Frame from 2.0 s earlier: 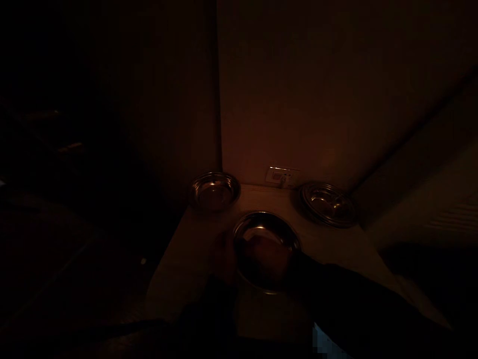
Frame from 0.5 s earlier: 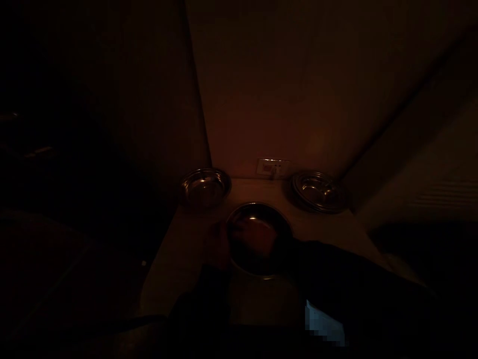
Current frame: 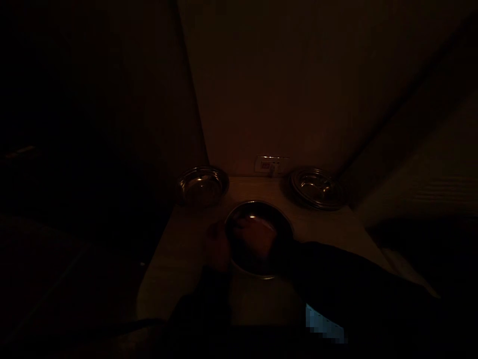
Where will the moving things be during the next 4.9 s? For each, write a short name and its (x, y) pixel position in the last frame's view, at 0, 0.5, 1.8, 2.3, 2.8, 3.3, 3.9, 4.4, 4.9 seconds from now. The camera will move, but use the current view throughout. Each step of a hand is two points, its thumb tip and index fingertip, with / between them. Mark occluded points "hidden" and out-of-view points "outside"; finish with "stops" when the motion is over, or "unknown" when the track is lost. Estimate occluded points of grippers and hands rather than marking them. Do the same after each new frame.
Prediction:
dark green cloth: (241, 242) (238, 227) (259, 219) (227, 232) (233, 241) (268, 264) (282, 203) (241, 194) (263, 236)
shallow steel plate: (259, 239) (258, 234) (255, 238) (256, 234) (259, 233) (262, 233) (260, 235) (262, 229) (257, 208)
left hand: (221, 219)/(229, 226) (222, 219)/(228, 223) (220, 216)/(229, 224) (218, 224)/(220, 216) unknown
right hand: (243, 240)/(236, 239) (243, 223)/(231, 212) (259, 214)/(253, 212) (232, 230)/(217, 226) (237, 250)/(226, 250) (274, 274)/(266, 274) (288, 207)/(275, 205) (251, 198)/(234, 197) (284, 243)/(264, 236)

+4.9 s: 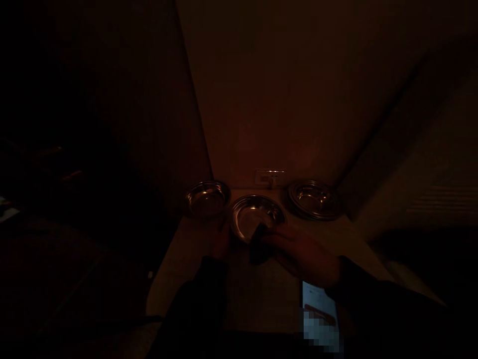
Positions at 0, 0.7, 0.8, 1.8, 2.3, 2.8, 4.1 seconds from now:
dark green cloth: (259, 244) (246, 265) (244, 270) (249, 280) stops
stack of steel plates: (313, 199) (313, 199) (313, 199) (313, 199) (313, 199) (313, 199) (323, 205)
left hand: (230, 216)/(233, 215) (236, 270)/(234, 258) (234, 274)/(235, 261) (231, 236)/(228, 233) (239, 214)/(237, 210) unknown
right hand: (274, 249)/(256, 242) (254, 288)/(239, 263) (256, 291)/(240, 265) (291, 220)/(288, 226) (284, 218)/(284, 222) (303, 214)/(299, 221) (354, 205)/(347, 210)

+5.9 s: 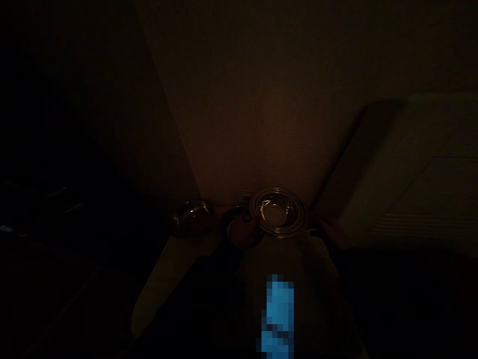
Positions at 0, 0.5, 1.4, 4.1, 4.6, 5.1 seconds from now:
stack of steel plates: (278, 212) (247, 217) (243, 227) (287, 219) stops
left hand: (260, 215)/(257, 212) (228, 221)/(228, 218) unknown
right hand: (308, 214)/(302, 215) (272, 216)/(267, 220) (263, 223)/(259, 229) unknown

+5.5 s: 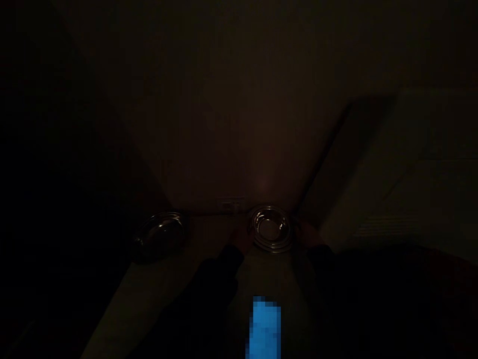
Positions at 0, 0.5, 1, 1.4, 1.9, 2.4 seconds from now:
dark green cloth: hidden hidden hidden (193, 341) (187, 339) (179, 340)
left hand: (254, 227)/(252, 218) (252, 226)/(248, 216) (230, 235)/(228, 231) (186, 292)/(184, 280) (176, 354)/(176, 327) (158, 341)/(166, 320)

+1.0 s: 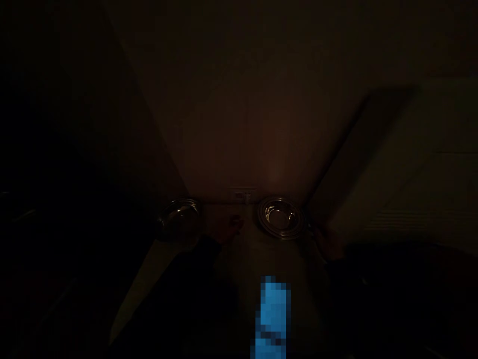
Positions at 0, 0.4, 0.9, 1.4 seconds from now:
dark green cloth: hidden (211, 307) (205, 305) (198, 305)
left hand: (243, 221)/(240, 218) (204, 265)/(201, 258) (196, 315)/(195, 296) (180, 304)/(186, 289)

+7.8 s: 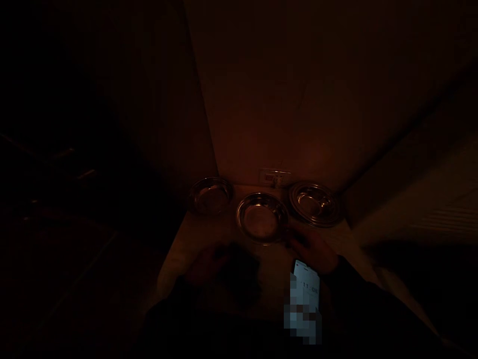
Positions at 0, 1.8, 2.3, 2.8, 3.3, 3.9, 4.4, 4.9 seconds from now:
dark green cloth: hidden (256, 241) (249, 251) (262, 243) (258, 238) (251, 260) (245, 257) (256, 257)
right hand: (285, 237)/(276, 227) (296, 223)/(293, 209) (265, 254)/(255, 234) (278, 217)/(274, 215) (277, 224)/(279, 202) (274, 247)/(267, 240) (267, 248)/(263, 249) (261, 245)/(255, 239)

